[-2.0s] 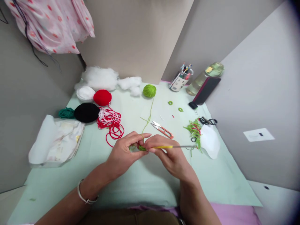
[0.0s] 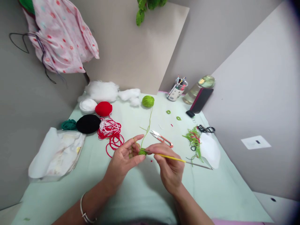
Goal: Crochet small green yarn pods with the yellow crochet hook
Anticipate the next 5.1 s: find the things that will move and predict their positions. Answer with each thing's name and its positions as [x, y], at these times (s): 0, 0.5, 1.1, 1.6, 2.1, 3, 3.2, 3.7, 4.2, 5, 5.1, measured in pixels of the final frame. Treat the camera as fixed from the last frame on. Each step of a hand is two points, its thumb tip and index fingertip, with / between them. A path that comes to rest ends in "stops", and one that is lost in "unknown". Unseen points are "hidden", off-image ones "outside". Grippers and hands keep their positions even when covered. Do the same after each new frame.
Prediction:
yellow crochet hook: [173, 159] [170, 142] [168, 155] [156, 180] [174, 149] [170, 147] [169, 144] [174, 146] [175, 146] [170, 156] [167, 167]
small green crocheted pod: [143, 152] [144, 158] [140, 149] [143, 150] [141, 153] [142, 154] [143, 156] [143, 159] [144, 161] [141, 155] [140, 154]
left hand: [146, 154]/[143, 136] [145, 162]/[147, 142] [143, 151]/[140, 137] [147, 152]/[144, 137] [142, 149]/[147, 140] [144, 154]/[146, 142] [147, 159]/[146, 143] [148, 162]/[149, 147] [149, 162]/[150, 146] [147, 158]/[148, 142] [146, 154]/[145, 139]
right hand: [156, 154]/[150, 151] [159, 144]/[154, 149] [150, 153]/[148, 152] [147, 157]/[139, 152] [158, 148]/[155, 146] [157, 147]/[154, 148] [159, 146]/[155, 148] [161, 151]/[156, 154] [162, 153]/[157, 157] [153, 156]/[147, 158] [150, 158]/[142, 158]

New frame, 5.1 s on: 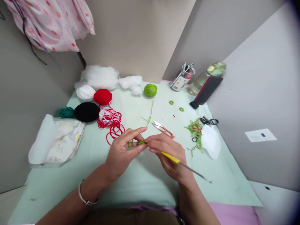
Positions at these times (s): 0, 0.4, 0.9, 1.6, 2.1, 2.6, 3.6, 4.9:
yellow crochet hook: [171, 157] [156, 180] [178, 148] [176, 161] [177, 130] [175, 133] [174, 131] [178, 150]
small green crocheted pod: [142, 143] [147, 143] [141, 144] [148, 145] [145, 145] [147, 144] [144, 148] [143, 141]
left hand: [148, 143]/[148, 129] [149, 143]/[147, 128] [146, 142]/[148, 127] [148, 142]/[153, 132] [145, 140]/[153, 134] [151, 147]/[149, 131] [151, 152]/[152, 134] [147, 143]/[147, 128]
right hand: [152, 148]/[144, 148] [150, 148]/[142, 150] [159, 143]/[154, 141] [155, 145]/[152, 141] [166, 131]/[161, 135] [161, 133]/[156, 135] [163, 136]/[157, 140] [158, 142]/[152, 141]

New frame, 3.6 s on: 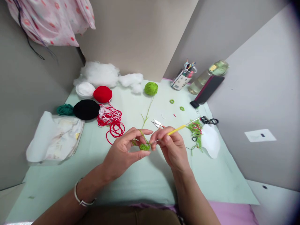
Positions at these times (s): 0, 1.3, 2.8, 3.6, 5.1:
yellow crochet hook: [176, 130] [180, 149] [178, 130] [176, 130] [157, 168]
small green crocheted pod: [145, 147] [143, 140] [148, 145] [143, 145] [147, 138]
left hand: [151, 150]/[153, 133] [148, 142]/[148, 127] [151, 145]/[152, 132] [151, 151]/[152, 130] [150, 141]/[145, 125]
right hand: [165, 135]/[158, 139] [159, 141]/[153, 140] [165, 132]/[160, 136] [165, 134]/[158, 138] [152, 146]/[143, 141]

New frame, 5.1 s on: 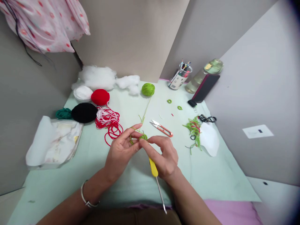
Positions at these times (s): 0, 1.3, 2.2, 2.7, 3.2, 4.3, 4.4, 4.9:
yellow crochet hook: [153, 167] [157, 168] [169, 132] [178, 149] hidden [186, 87] [190, 83] [207, 83]
small green crocheted pod: [143, 138] [145, 139] [146, 143] [147, 157] hidden [145, 101] [145, 99] [151, 102]
left hand: [146, 141]/[142, 126] [146, 138]/[149, 128] [148, 145]/[148, 131] [157, 160]/[165, 145] unknown
right hand: [149, 146]/[139, 141] [147, 145]/[139, 142] [155, 133]/[151, 136] [165, 163]/[158, 161] unknown

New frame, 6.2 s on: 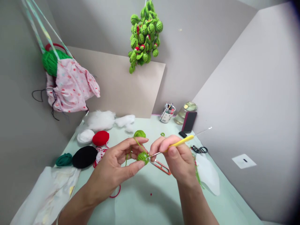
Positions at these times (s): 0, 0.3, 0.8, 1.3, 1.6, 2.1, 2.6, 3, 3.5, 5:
yellow crochet hook: [181, 142] [189, 160] [167, 207] [190, 168] [179, 149] [187, 164] [181, 142] [181, 153] [184, 146] [181, 186]
left hand: [146, 161]/[147, 142] [147, 157]/[144, 140] [147, 156]/[141, 136] [141, 152]/[144, 134] [147, 157]/[147, 137] [143, 150]/[148, 135] [146, 154]/[154, 145] [152, 161]/[150, 139] [150, 161]/[149, 139] [149, 158]/[146, 135]
right hand: [170, 147]/[160, 151] [167, 159]/[154, 157] [147, 165]/[143, 163] [166, 159]/[158, 154] [165, 151]/[155, 152] [165, 154]/[157, 150] [172, 143]/[165, 148] [162, 150]/[153, 151] [169, 148]/[161, 151] [153, 163]/[142, 163]

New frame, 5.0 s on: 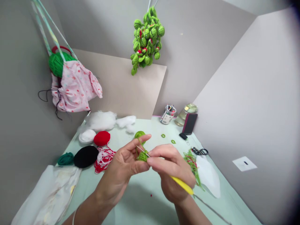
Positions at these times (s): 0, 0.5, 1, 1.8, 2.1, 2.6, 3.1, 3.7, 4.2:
yellow crochet hook: [182, 184] [184, 182] [185, 151] [187, 178] [183, 200] [195, 183] [186, 163] [180, 195] [186, 172]
small green crocheted pod: [143, 157] [146, 155] [141, 153] [150, 156] [156, 163] [156, 166] [157, 170] [158, 167] [160, 169]
left hand: [151, 157]/[147, 136] [149, 153]/[148, 136] [144, 152]/[142, 135] [155, 159]/[145, 137] [164, 167]/[151, 145] [161, 166]/[154, 147] [162, 169]/[159, 155] [161, 168]/[159, 152] [162, 168]/[161, 155]
right hand: [155, 162]/[145, 162] [158, 160]/[152, 156] [172, 148]/[164, 148] [160, 161]/[155, 158] [162, 169]/[159, 166] [176, 172]/[171, 168] [178, 163]/[171, 165] [164, 171]/[162, 166] [168, 165]/[166, 163]

